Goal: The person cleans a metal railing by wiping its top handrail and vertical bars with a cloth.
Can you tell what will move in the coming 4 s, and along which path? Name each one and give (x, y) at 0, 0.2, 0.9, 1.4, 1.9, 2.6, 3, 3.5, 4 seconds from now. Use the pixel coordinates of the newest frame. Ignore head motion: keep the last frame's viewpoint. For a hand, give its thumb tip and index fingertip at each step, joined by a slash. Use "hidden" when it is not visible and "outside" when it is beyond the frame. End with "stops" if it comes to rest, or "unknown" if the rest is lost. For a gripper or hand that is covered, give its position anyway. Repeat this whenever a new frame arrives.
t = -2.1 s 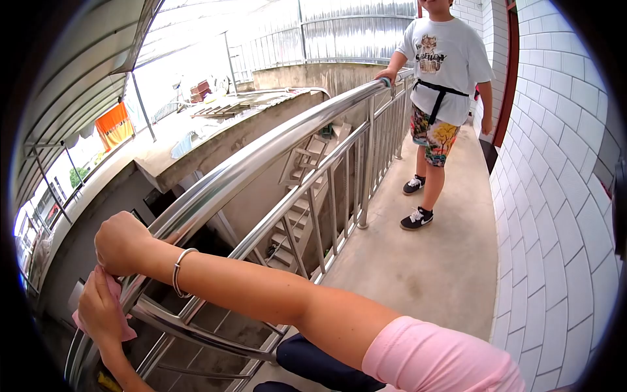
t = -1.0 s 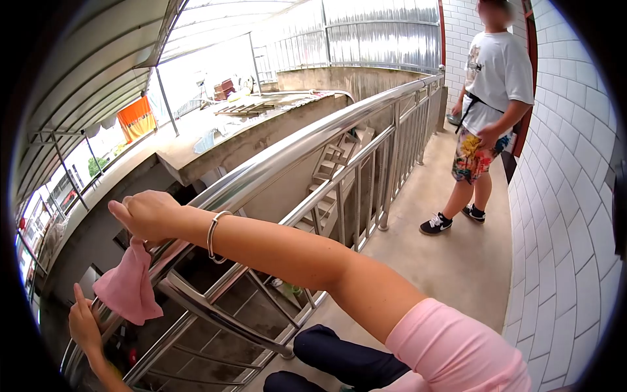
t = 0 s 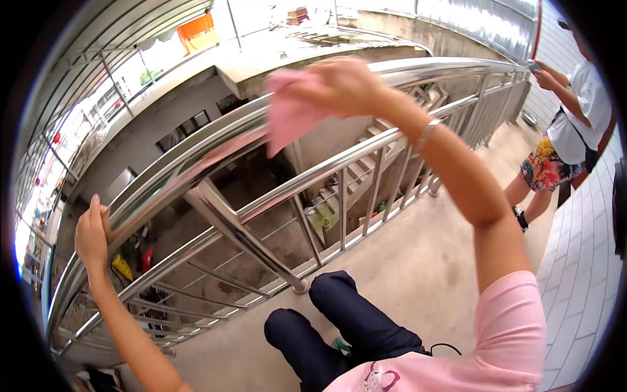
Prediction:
pink cloth: (292, 106) (403, 67) (186, 174) (148, 227) (141, 209) (88, 297) (132, 316) (130, 304) (156, 278)
left hand: (95, 199)/(101, 213) (96, 198)/(104, 215) (98, 197)/(106, 217) (74, 208)/(87, 195) (157, 179)/(146, 165) (70, 286)/(65, 283) (107, 310)/(110, 311) (112, 286)/(110, 283) (158, 260)/(165, 266)
right hand: (291, 97)/(301, 88) (414, 69)/(403, 51) (195, 196)/(199, 143) (138, 220)/(147, 183) (160, 126)/(160, 130) (195, 119)/(230, 120) (192, 121)/(222, 124) (191, 118)/(221, 125) (195, 125)/(229, 133)

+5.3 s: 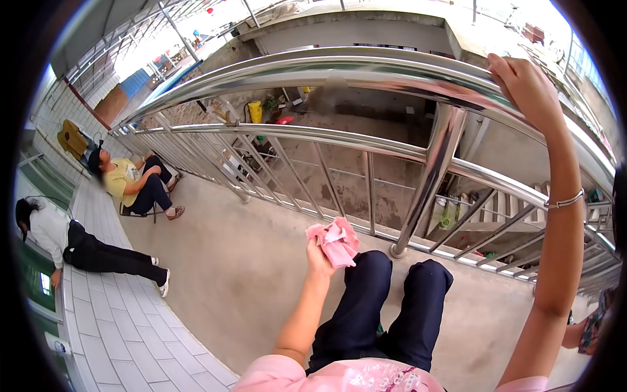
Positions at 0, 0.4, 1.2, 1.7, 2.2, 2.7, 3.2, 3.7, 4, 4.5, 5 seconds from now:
pink cloth: (335, 242) (348, 255) (205, 124) (212, 110) (227, 131) (202, 79) (340, 58) (405, 84) (442, 96) (616, 193) (510, 115)
left hand: (323, 229)/(338, 222) (331, 237)/(346, 233) (189, 118)/(200, 110) (219, 107)/(220, 107) (235, 140)/(232, 131) (213, 68)/(219, 63) (385, 60)/(373, 47) (328, 5)/(324, 1) (338, 21)/(334, 52) (335, 21)/(333, 51) (337, 28)/(331, 50)
right hand: (493, 55)/(506, 84) (491, 54)/(502, 73) (528, 81)/(514, 61) (492, 54)/(498, 82) (530, 81)/(511, 60) (499, 56)/(505, 79) (509, 76)/(506, 55) (399, 58)/(415, 55) (432, 89)/(457, 68) unknown

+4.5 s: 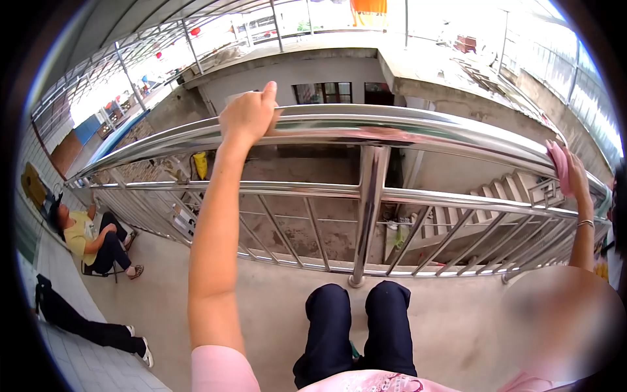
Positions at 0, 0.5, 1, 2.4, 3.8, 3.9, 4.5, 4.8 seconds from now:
pink cloth: (559, 167) (427, 141) (369, 129) (414, 135) (472, 193) (476, 188) (440, 206) (383, 200)
right hand: (563, 158)/(560, 140) (438, 122)/(451, 125) (372, 148)/(393, 113) (391, 129)/(401, 109) (480, 185)/(473, 176) (487, 177)/(479, 171) (440, 210)/(447, 196) (384, 204)/(392, 193)

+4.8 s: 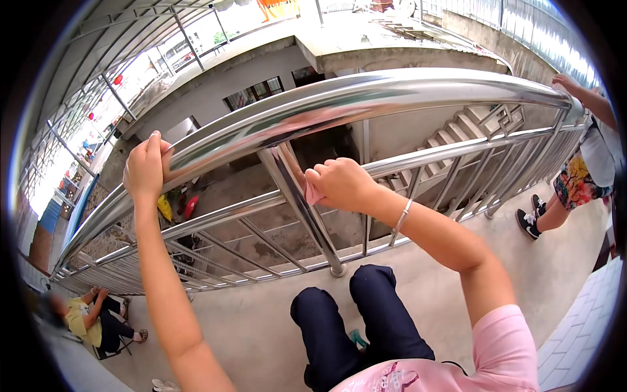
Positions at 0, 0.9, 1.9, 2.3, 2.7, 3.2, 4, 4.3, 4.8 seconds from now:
pink cloth: (313, 191) (447, 157) (290, 167) (284, 179) (275, 174) (288, 176) (383, 139) (255, 120) (264, 134)
left hand: (155, 134)/(164, 151) (150, 137)/(160, 153) (153, 130)/(162, 151) (168, 148)/(157, 146) (157, 138)/(166, 155) stops
right hand: (316, 195)/(320, 181) (441, 160)/(440, 141) (294, 149)/(280, 140) (270, 193)/(293, 160) (258, 169)/(258, 168) (267, 162)/(261, 161) (350, 146)/(345, 118) (221, 119)/(265, 92) (243, 126)/(284, 122)

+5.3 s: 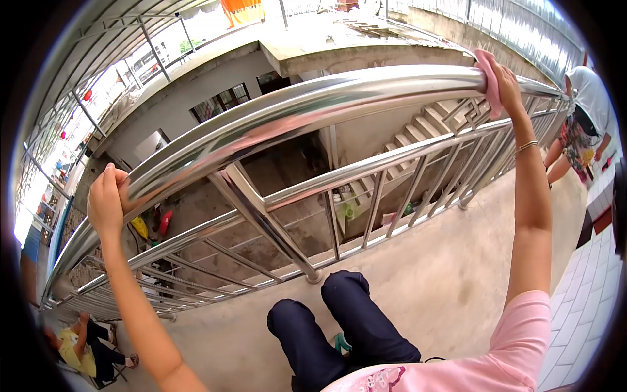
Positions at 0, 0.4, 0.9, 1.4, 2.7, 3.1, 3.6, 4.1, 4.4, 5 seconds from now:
pink cloth: (489, 82) (424, 79) (185, 174) (146, 190) (75, 246) (74, 259) (96, 263) (92, 261) (106, 261) (150, 255)
left hand: (110, 165)/(122, 181) (110, 163)/(123, 179) (115, 158)/(129, 139) (136, 189)/(131, 173) (59, 248)/(64, 247) (64, 263)/(59, 253) (95, 257)/(91, 256) (101, 253)/(91, 260) (110, 261)/(103, 265) (147, 247)/(144, 249)
right hand: (489, 66)/(480, 56) (424, 55)/(416, 65) (149, 183)/(157, 176) (261, 84)/(302, 96) (352, 62)/(340, 47) (327, 61)/(325, 52) (313, 50)/(328, 62) (337, 50)/(331, 44) (323, 48)/(328, 55) (298, 56)/(321, 71)

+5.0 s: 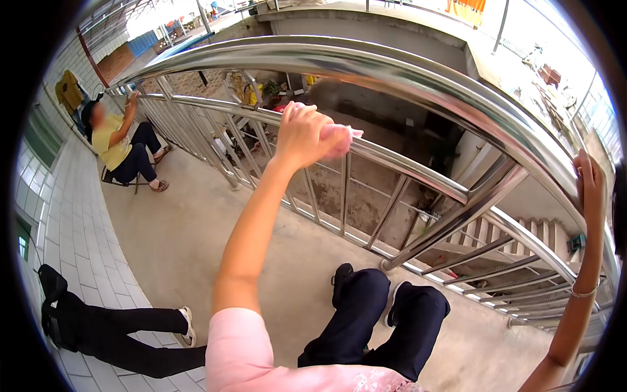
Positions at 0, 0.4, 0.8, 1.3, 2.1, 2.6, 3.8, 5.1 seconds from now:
pink cloth: (333, 137) (432, 163) (447, 186) (329, 197) (418, 318) (444, 320) (514, 126) (376, 58)
left hand: (343, 129)/(328, 125) (474, 182)/(449, 189) (451, 195)/(452, 179) (322, 190)/(324, 182) (411, 296)/(432, 301) (396, 294)/(394, 281) (388, 308)/(389, 304) (304, 10)/(306, 42)
right hand: (582, 151)/(578, 171) (581, 150)/(576, 168) (580, 157)/(575, 163) (578, 155)/(572, 166) (440, 320)/(422, 303) (458, 316)/(452, 305) (518, 127)/(520, 109) (339, 71)/(345, 36)

